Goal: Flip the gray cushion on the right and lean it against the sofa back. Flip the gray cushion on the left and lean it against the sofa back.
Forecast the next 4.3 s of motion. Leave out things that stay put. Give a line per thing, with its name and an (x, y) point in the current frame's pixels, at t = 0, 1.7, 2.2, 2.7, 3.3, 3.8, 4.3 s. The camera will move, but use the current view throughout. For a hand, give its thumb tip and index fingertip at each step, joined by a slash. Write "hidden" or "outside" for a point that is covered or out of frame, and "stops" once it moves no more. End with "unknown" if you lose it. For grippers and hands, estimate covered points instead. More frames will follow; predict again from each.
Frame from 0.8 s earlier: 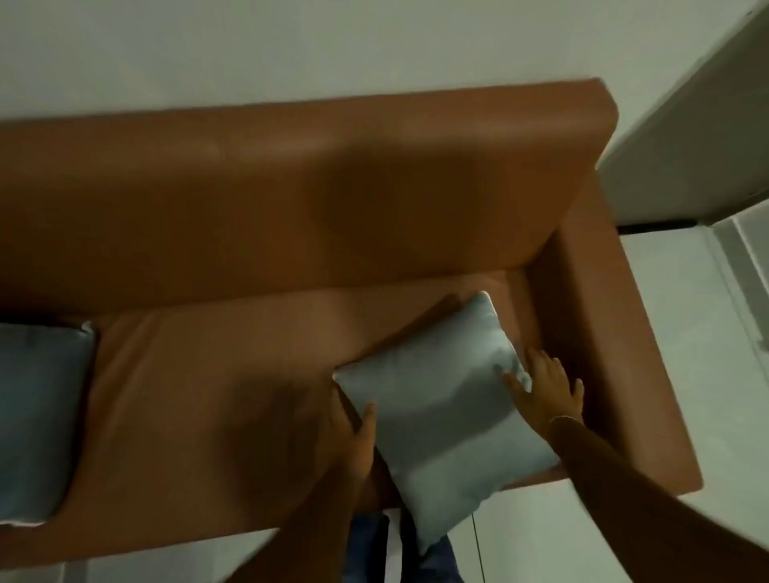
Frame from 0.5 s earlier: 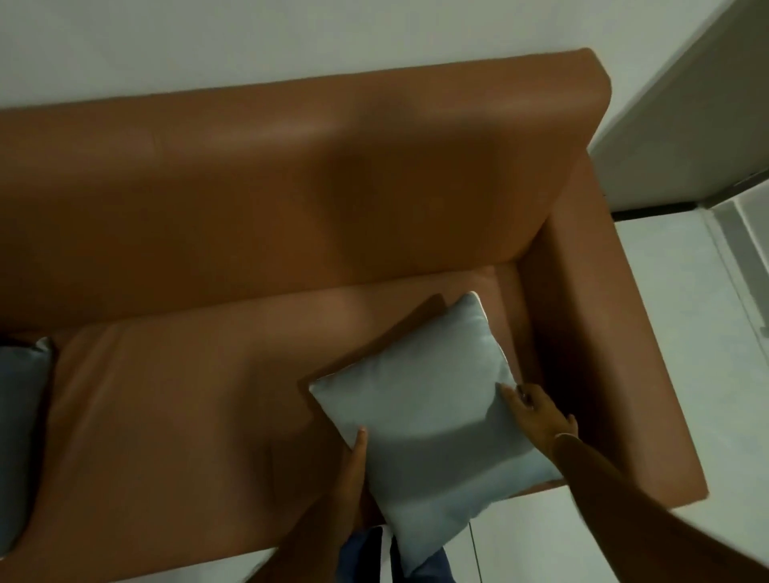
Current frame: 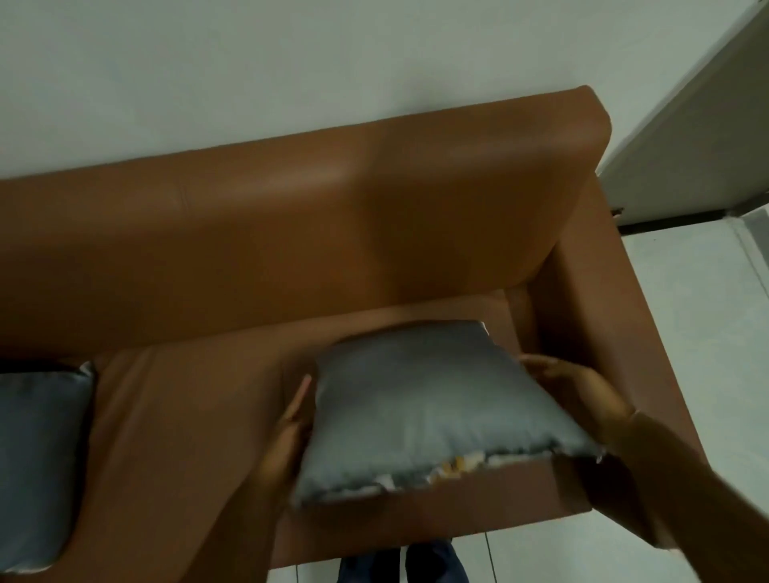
gray and floral cushion: (433, 415) (406, 298) stops
gray and floral cushion: (38, 466) (38, 466) (38, 466) (81, 448) (261, 438) (217, 342) (222, 324)
left hand: (315, 409)/(322, 385) (347, 392)/(258, 369) unknown
right hand: (541, 375)/(515, 365) (459, 336)/(517, 315) unknown

